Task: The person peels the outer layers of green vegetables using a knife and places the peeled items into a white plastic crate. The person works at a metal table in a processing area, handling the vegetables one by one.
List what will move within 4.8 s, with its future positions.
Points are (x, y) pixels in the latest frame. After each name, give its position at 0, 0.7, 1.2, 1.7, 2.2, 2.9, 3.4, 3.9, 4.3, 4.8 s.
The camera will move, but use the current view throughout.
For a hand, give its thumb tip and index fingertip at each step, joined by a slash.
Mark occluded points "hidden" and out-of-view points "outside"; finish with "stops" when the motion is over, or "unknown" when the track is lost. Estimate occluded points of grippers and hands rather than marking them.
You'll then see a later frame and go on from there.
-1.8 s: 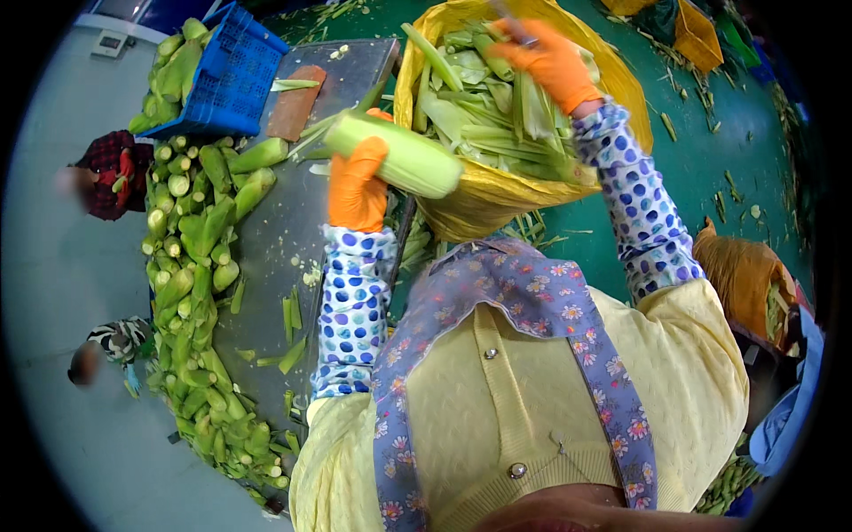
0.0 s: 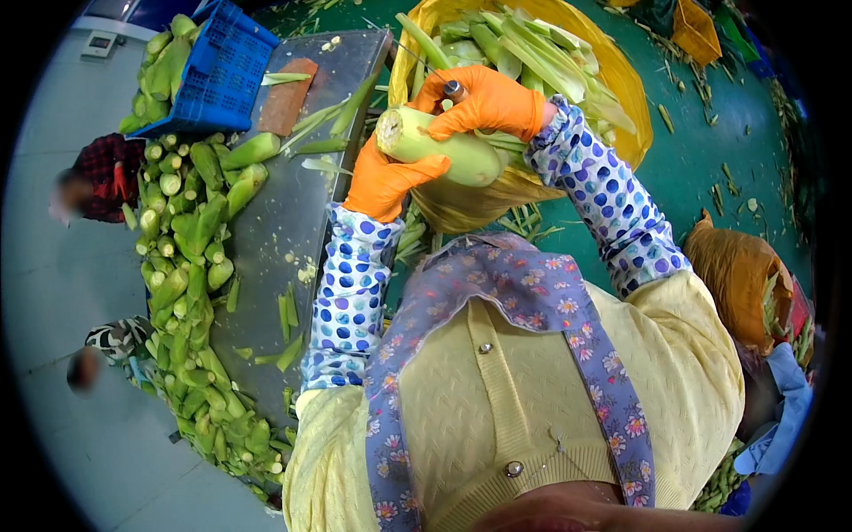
curved knife: (453, 89) (383, 177) (351, 287) (368, 292) (391, 217) (471, 181) (355, 167) (444, 70) outside (530, 40)
ear of corn: (439, 146) (336, 297) outside hidden hidden hidden hidden hidden hidden hidden
ear of corn: hidden hidden hidden hidden (168, 276) (203, 205) (286, 183) (459, 61) (489, 63) (520, 16)
left hand: (445, 165)/(429, 112) (300, 312)/(316, 282) outside (318, 482)/(318, 469) (216, 279)/(209, 275) (172, 244)/(180, 228) (257, 188)/(281, 160) (411, 47)/(446, 40) (439, 37)/(494, 48) (478, 8)/(506, 8)
right hand: (431, 133)/(422, 117) (379, 214)/(393, 209) (366, 307)/(379, 297) (395, 291)/(389, 285) (421, 226)/(420, 206) (487, 199)/(492, 192) (421, 172)/(387, 134) (500, 103)/(480, 41) (570, 4)/outside (583, 81)/(576, 11)

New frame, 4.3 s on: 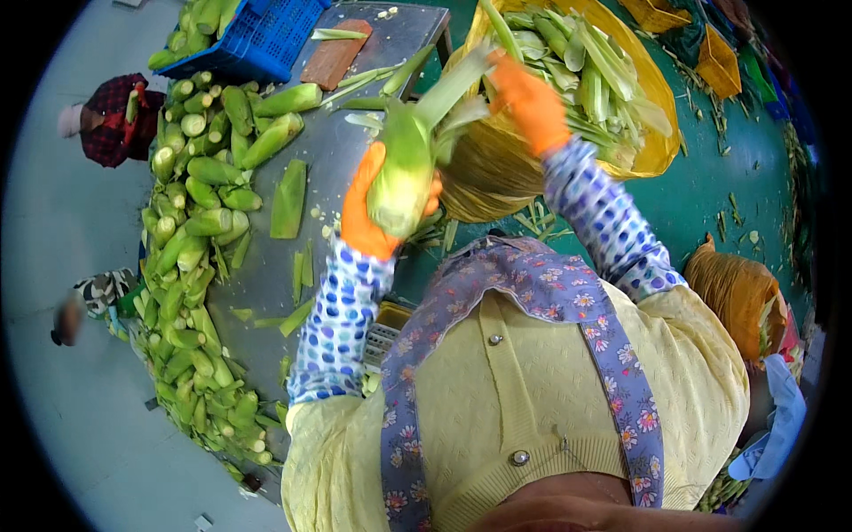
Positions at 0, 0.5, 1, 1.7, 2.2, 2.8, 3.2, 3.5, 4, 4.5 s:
curved knife: (490, 60) (436, 145) (436, 154) (587, 35) (500, 108) (541, 70) (545, 34) (478, 107) (464, 103) (490, 87)
ear of corn: (402, 170) (430, 121) (449, 131) (441, 128) (466, 127) (404, 118) (417, 119) (464, 141) (463, 146) (452, 147)
left hand: (369, 148)/(416, 146) (398, 117)/(430, 101) (414, 110)/(449, 103) (426, 140)/(452, 102) (492, 148)/(461, 107) (431, 130)/(393, 86) (425, 132)/(397, 86) (481, 154)/(467, 104) (480, 166)/(462, 109) (461, 158)/(433, 109)
right hand: (487, 88)/(483, 57) (483, 171)/(480, 107) (475, 175)/(477, 122) (581, 43)/(591, 36) (481, 128)/(484, 118) (517, 90)/(517, 99) (514, 45)/(526, 28) (456, 132)/(448, 103) (462, 117)/(466, 110) (462, 107)/(461, 97)

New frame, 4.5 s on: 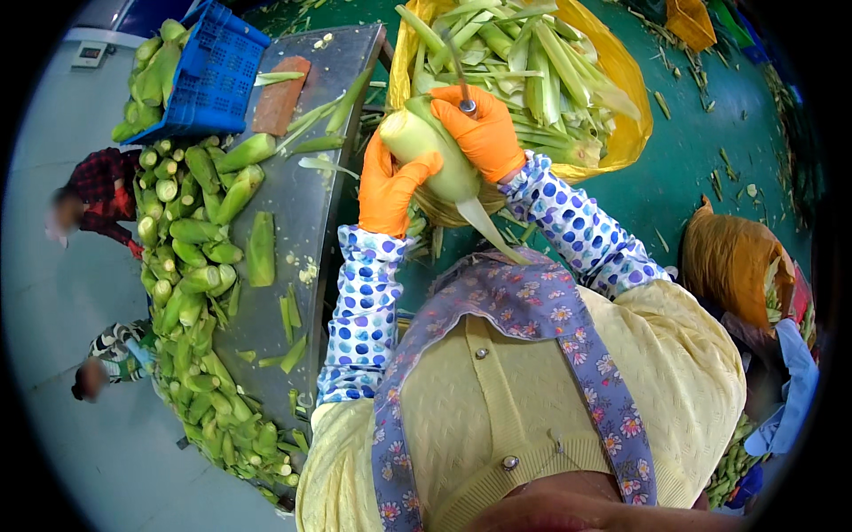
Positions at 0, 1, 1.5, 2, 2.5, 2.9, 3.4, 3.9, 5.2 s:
curved knife: (461, 82) (442, 82) (430, 64) (427, 80) (483, 49) (461, 64) (577, 3) (411, 126) outside
ear of corn: (430, 156) (397, 143) (401, 151) (403, 151) (411, 156) (406, 157) (340, 128) (356, 147) (316, 305)
left hand: (441, 163)/(405, 115) (403, 147)/(368, 98) (414, 162)/(369, 108) (422, 161)/(378, 106) (418, 165)/(383, 105) (395, 139)/(373, 109) (318, 116)/(296, 109) (343, 123)/(319, 117) (343, 325)/(338, 311)
right hand: (435, 109)/(432, 97) (417, 112)/(396, 91) (408, 125)/(400, 113) (402, 138)/(386, 101) (421, 95)/(410, 92) (425, 71)/(412, 76) (521, 0)/(508, 1) (425, 187)/(400, 158) (452, 23)/(418, 7)

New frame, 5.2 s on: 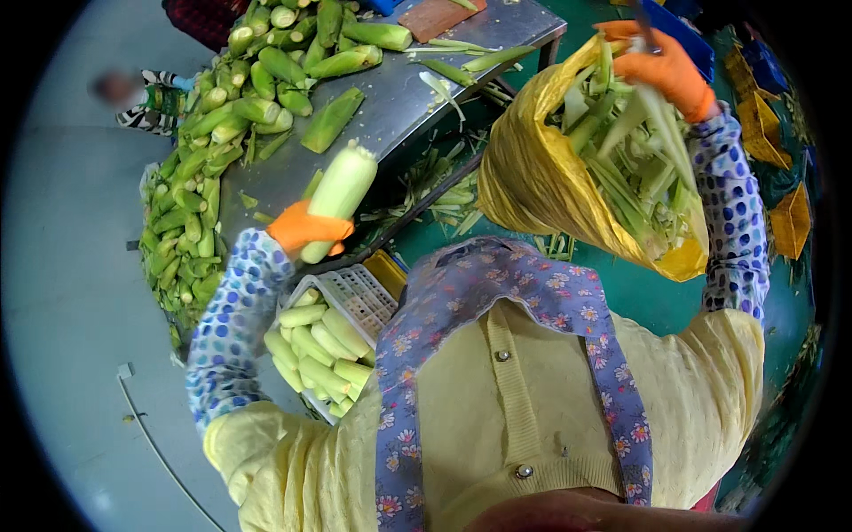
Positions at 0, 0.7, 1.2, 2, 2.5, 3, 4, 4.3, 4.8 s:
curved knife: (644, 27) (513, 206) (347, 206) (334, 182) (263, 195) (466, 30) (525, 85) (593, 121) (539, 68)
ear of corn: (338, 199) (298, 323) (274, 332) hidden hidden hidden hidden hidden hidden
ear of corn: hidden hidden hidden (256, 111) (254, 167) (353, 157) (454, 103) (482, 132) (392, 166)
left hand: (350, 232)/(352, 219) (315, 328)/(300, 340) (286, 335)/(274, 342) (273, 96)/(269, 107) (248, 176)/(265, 149) (321, 147)/(385, 137) (441, 96)/(476, 63) (457, 94)/(501, 85) (428, 186)/(400, 138)
right hand: (619, 66)/(601, 34) (552, 210)/(534, 190) (358, 210)/(361, 193) (343, 204)/(356, 193) (293, 203)/(268, 160) (479, 63)/(480, 25) (533, 145)/(529, 103) (584, 143)/(586, 90) (552, 123)/(559, 88)

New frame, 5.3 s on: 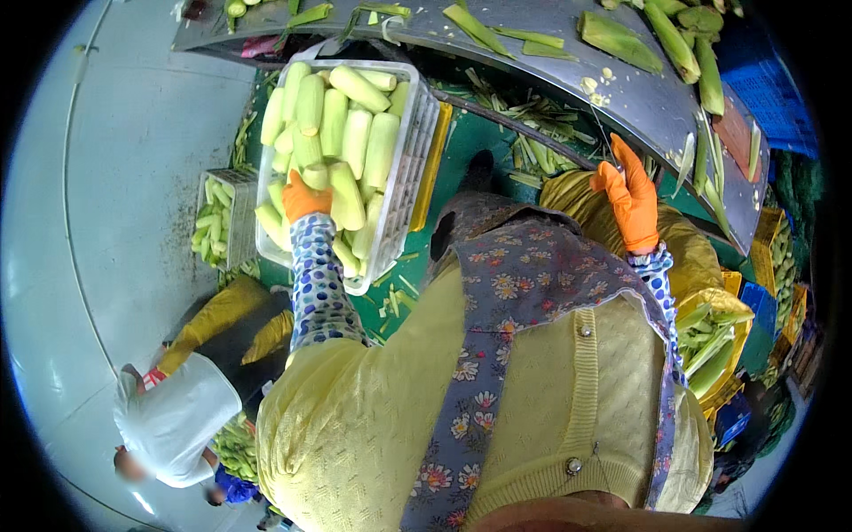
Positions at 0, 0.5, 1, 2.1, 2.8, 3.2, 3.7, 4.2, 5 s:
curved knife: (606, 144) (583, 143) (582, 120) (750, 317) (683, 321) (734, 302) (701, 307) (703, 343) hidden
ear of corn: hidden hidden outside (693, 246) (723, 294) (726, 273) (742, 298) (711, 309) (646, 252)
left hand: (328, 188)/(297, 172) (310, 167)/(289, 151) outside (695, 193)/(684, 226) (718, 249)/(711, 264) (714, 231)/(712, 249) (731, 279)/(730, 260) (670, 312)/(701, 285) (651, 224)/(646, 222)
right hand: (605, 167)/(610, 137) (574, 145)/(582, 119) (573, 145)/(590, 136) (736, 314)/(748, 313) (675, 324)/(706, 300) (705, 322)/(715, 290) (685, 313)/(701, 294) (694, 315)/(696, 297) (698, 396)/(699, 401)

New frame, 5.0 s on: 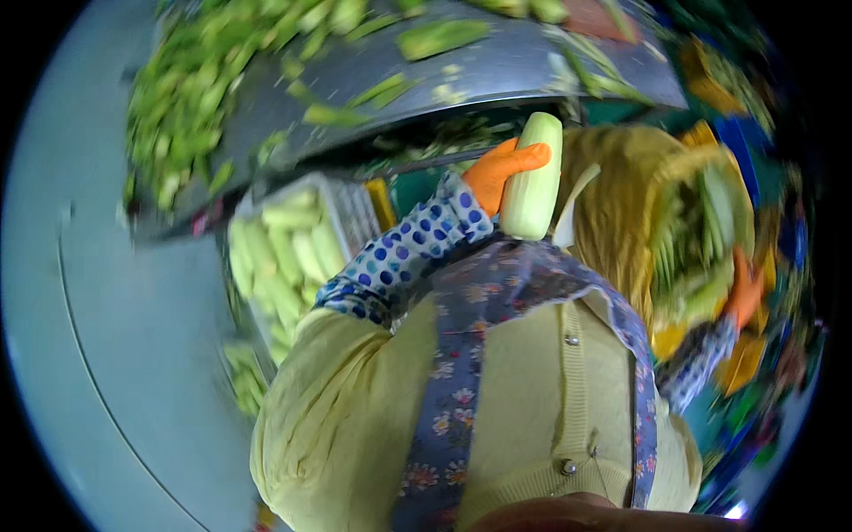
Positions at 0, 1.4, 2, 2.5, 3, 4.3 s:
curved knife: hidden (450, 150) (397, 100) (534, 143) (783, 241) (722, 188)
ear of corn: hidden (377, 4) (441, 92) (483, 124) (531, 157) (594, 161)
left hand: (541, 150)/(549, 151) (355, 7)/(329, 0) (410, 54)/(430, 47) (518, 100)/(549, 111) (643, 159)/(684, 221) (668, 274)/(692, 209)
right hand: (744, 249)/(752, 252) (466, 174)/(470, 145) (448, 139)/(440, 78) (572, 201)/(594, 151) (767, 249)/(771, 238) (695, 207)/(686, 201)

